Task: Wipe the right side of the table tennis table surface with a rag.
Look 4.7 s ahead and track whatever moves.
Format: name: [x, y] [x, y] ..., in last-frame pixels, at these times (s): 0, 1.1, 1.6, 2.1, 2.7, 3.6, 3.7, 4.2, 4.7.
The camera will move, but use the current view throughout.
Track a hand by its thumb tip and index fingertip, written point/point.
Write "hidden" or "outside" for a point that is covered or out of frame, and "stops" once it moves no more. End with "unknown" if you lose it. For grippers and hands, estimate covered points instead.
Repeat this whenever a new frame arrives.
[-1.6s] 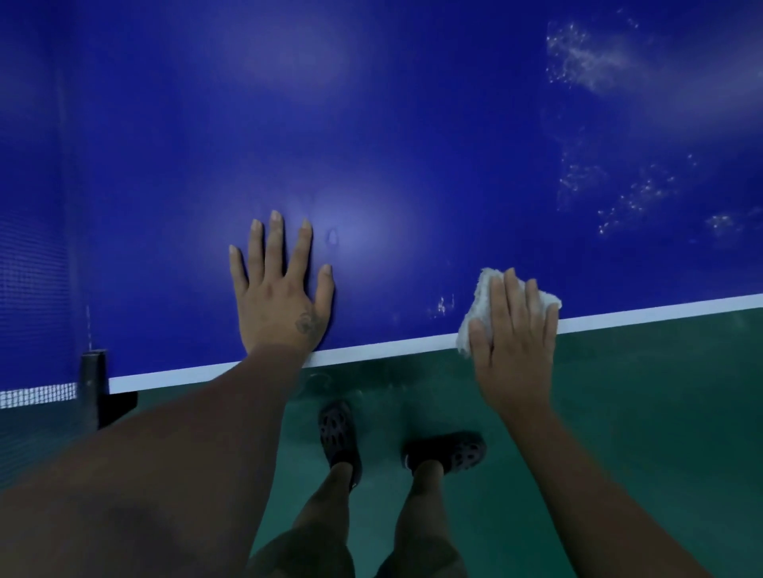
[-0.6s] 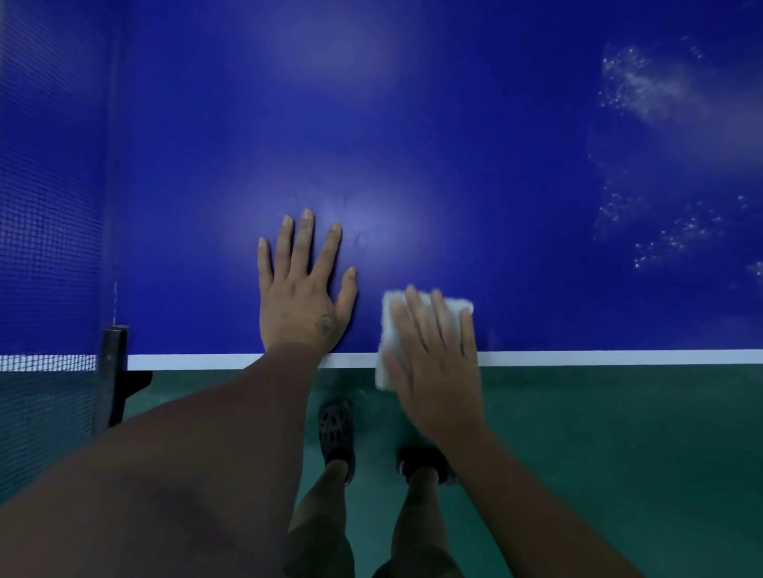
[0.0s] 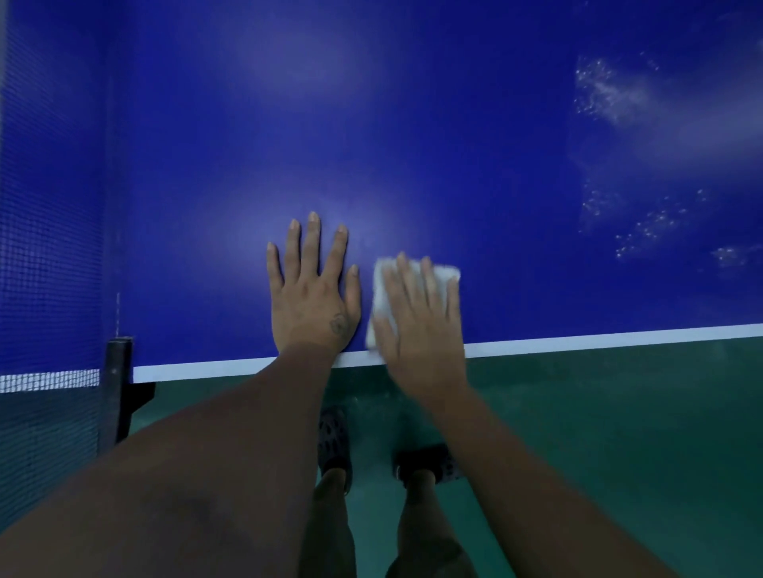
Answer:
folded white rag: [414, 304] [515, 109] outside outside [661, 85] [593, 119] [594, 73] [597, 55] [670, 143]
left hand: [351, 264]/[334, 224] [466, 140]/[439, 111] [503, 55]/[460, 28] [498, 60]/[457, 31] [516, 66]/[470, 36] [519, 102]/[490, 67] [518, 102]/[489, 67] [519, 103]/[488, 67] [527, 97]/[494, 62]
right hand: [386, 311]/[400, 264] [488, 118]/[493, 75] outside outside [649, 90]/[661, 53] [566, 137]/[565, 93] [569, 83]/[573, 42] [574, 63]/[570, 28] [643, 150]/[659, 113]

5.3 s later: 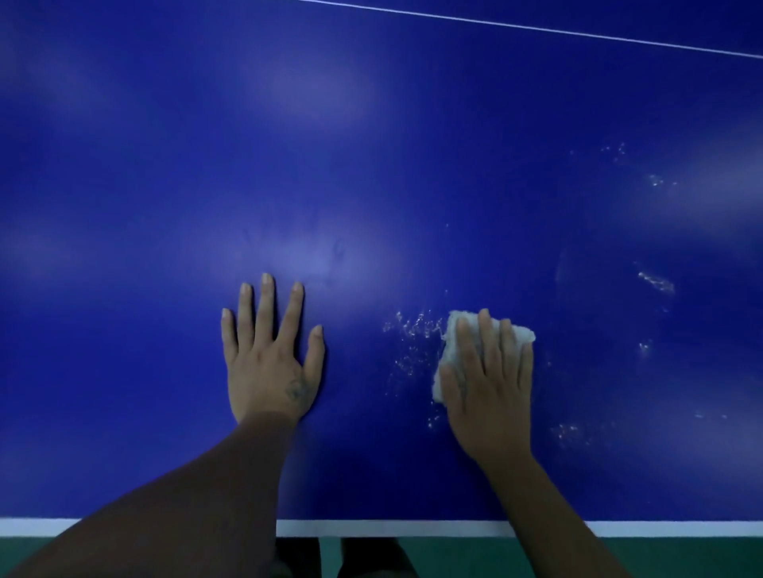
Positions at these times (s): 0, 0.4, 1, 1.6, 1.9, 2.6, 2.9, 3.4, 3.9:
folded white rag: [483, 360] [483, 204] [453, 258] [409, 315] [488, 284] [502, 512] [464, 536] [480, 382] [462, 475]
left hand: [311, 329]/[287, 285] [311, 328]/[288, 284] [312, 326]/[288, 285] [311, 326]/[287, 284] [312, 330]/[289, 288] [282, 430]/[266, 376] [284, 428]/[269, 373] stops
right hand: [453, 365]/[473, 322] [456, 196]/[482, 161] [425, 257]/[446, 219] [382, 330]/[383, 282] [458, 284]/[475, 242] [478, 505]/[508, 463] [436, 533]/[462, 488] [456, 369]/[491, 338] [435, 470]/[462, 429]

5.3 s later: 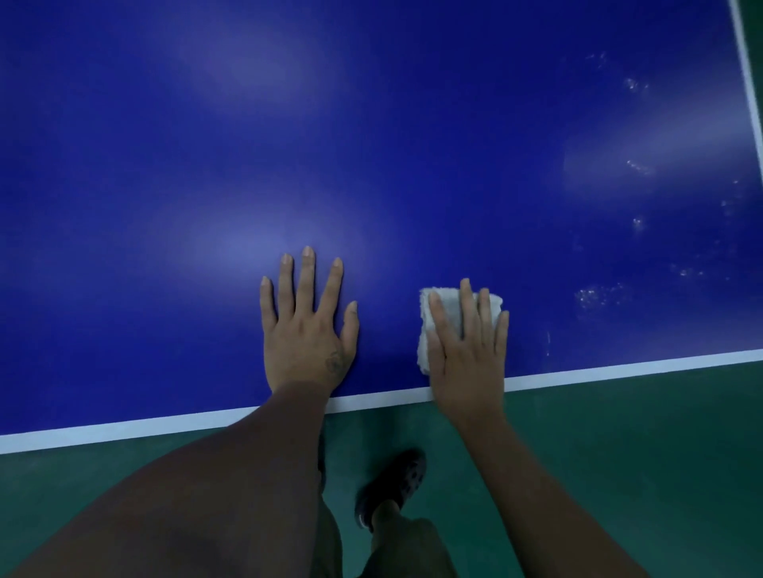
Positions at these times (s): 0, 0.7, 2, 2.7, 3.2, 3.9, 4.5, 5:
folded white rag: [460, 331] [495, 251] [643, 130] [606, 42] [586, 136] [641, 119] [650, 212] [613, 155]
left hand: [350, 304]/[329, 258] [408, 248]/[390, 212] [508, 125]/[480, 92] [514, 122]/[484, 92] [520, 196]/[501, 158] [516, 230]/[494, 193] stops
right hand: [439, 330]/[444, 293] [471, 254]/[476, 214] [620, 135]/[625, 102] [589, 37]/[596, 11] [565, 144]/[561, 106] [624, 120]/[626, 90] [627, 217]/[638, 185] [593, 154]/[604, 124]

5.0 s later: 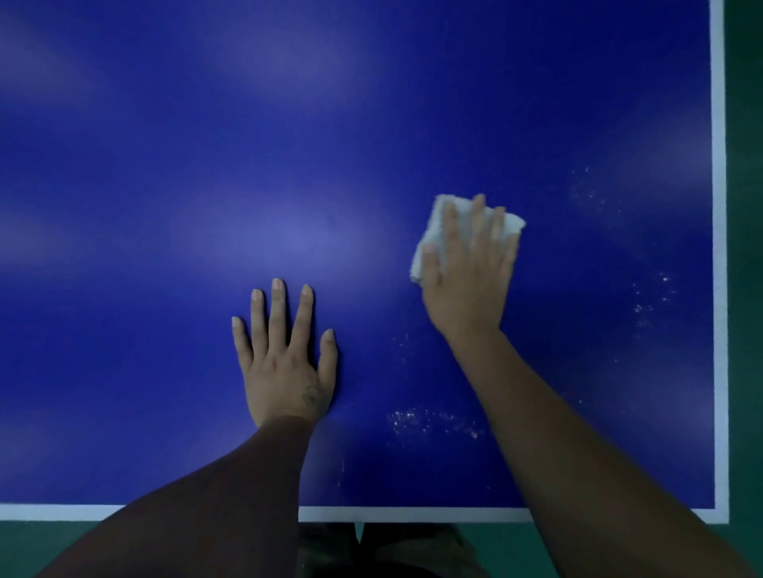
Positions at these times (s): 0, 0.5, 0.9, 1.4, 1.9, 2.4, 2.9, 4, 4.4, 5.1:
folded white rag: [465, 244] [425, 290] [497, 364] [514, 460] [481, 390] [443, 465] [392, 521] [429, 459] [498, 230] [660, 90]
left hand: [323, 332]/[297, 288] [291, 382]/[277, 337] [283, 409]/[266, 361] [281, 411]/[264, 360] [280, 412]/[264, 361] [279, 409]/[262, 359] [281, 408]/[264, 358] [282, 407]/[265, 358] [436, 242]/[402, 204] [456, 206]/[421, 168]
right hand: [435, 243]/[458, 203] [395, 300]/[401, 251] [469, 359]/[498, 318] [494, 454]/[528, 417] [458, 380]/[494, 348] [424, 464]/[447, 421] [368, 524]/[378, 475] [402, 457]/[415, 413] [468, 236]/[475, 190] [636, 85]/[641, 48]

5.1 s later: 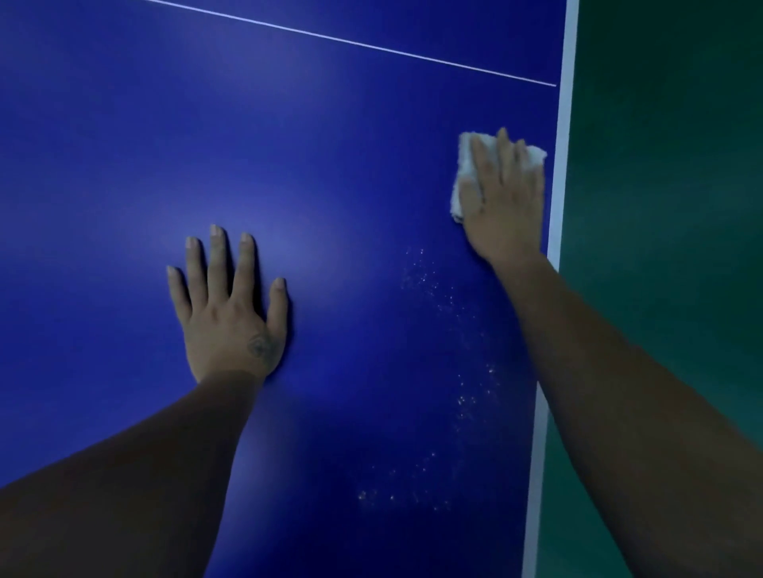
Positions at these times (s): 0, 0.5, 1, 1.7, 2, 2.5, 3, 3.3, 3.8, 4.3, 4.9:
folded white rag: [497, 180] [506, 319] [496, 283] [401, 329] [366, 400] [461, 492] [443, 521] [473, 386] [366, 479] outside outside
left hand: [272, 280]/[234, 236] [272, 280]/[234, 236] [271, 281]/[232, 237] [270, 301]/[234, 251] [244, 463]/[213, 416] [241, 464]/[209, 417] [241, 463]/[207, 417] [241, 463]/[207, 417] [242, 470]/[211, 421] [191, 528]/[192, 466] [192, 526]/[192, 463]
right hand: [471, 173]/[483, 134] [483, 316]/[501, 278] [473, 277]/[499, 241] [371, 331]/[385, 284] [339, 408]/[339, 361] [429, 489]/[458, 446] [410, 520]/[434, 473] [448, 376]/[477, 341] [339, 483]/[347, 434] outside/[415, 566] outside/[263, 541]

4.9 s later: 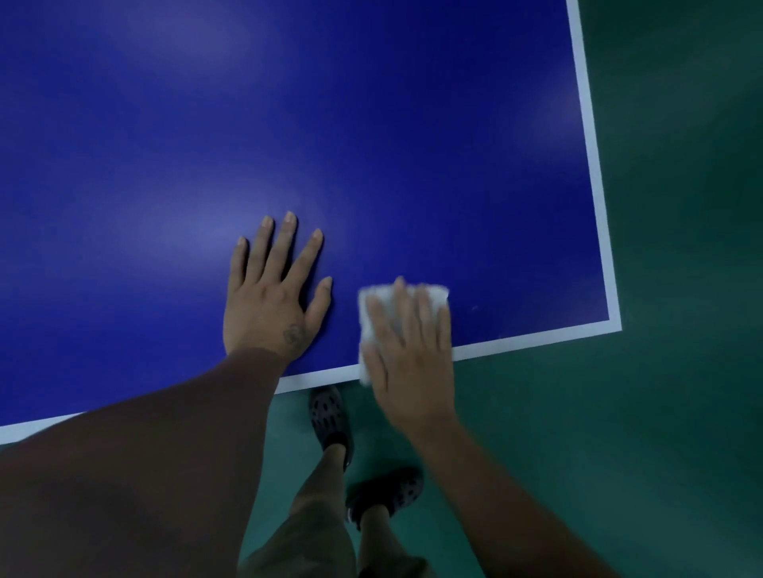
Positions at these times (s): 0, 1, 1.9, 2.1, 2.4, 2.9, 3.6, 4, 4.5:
folded white rag: [403, 333] [561, 298] [585, 304] [583, 313] [579, 321] [574, 406] [664, 456] [606, 346] [613, 331]
left hand: [324, 276]/[309, 225] [326, 277]/[312, 227] [464, 335]/[438, 300] [454, 352]/[437, 311] [458, 381]/[437, 348] [571, 435]/[516, 391] [622, 455]/[621, 467] [596, 367]/[576, 376] [628, 324]/[565, 353]
right hand: [374, 338]/[383, 293] [545, 285]/[570, 261] [562, 320]/[559, 277] [568, 342]/[557, 302] [577, 346]/[567, 319] [572, 441]/[547, 362] [694, 512]/[619, 423] [622, 349]/[604, 331] [628, 322]/[615, 326]

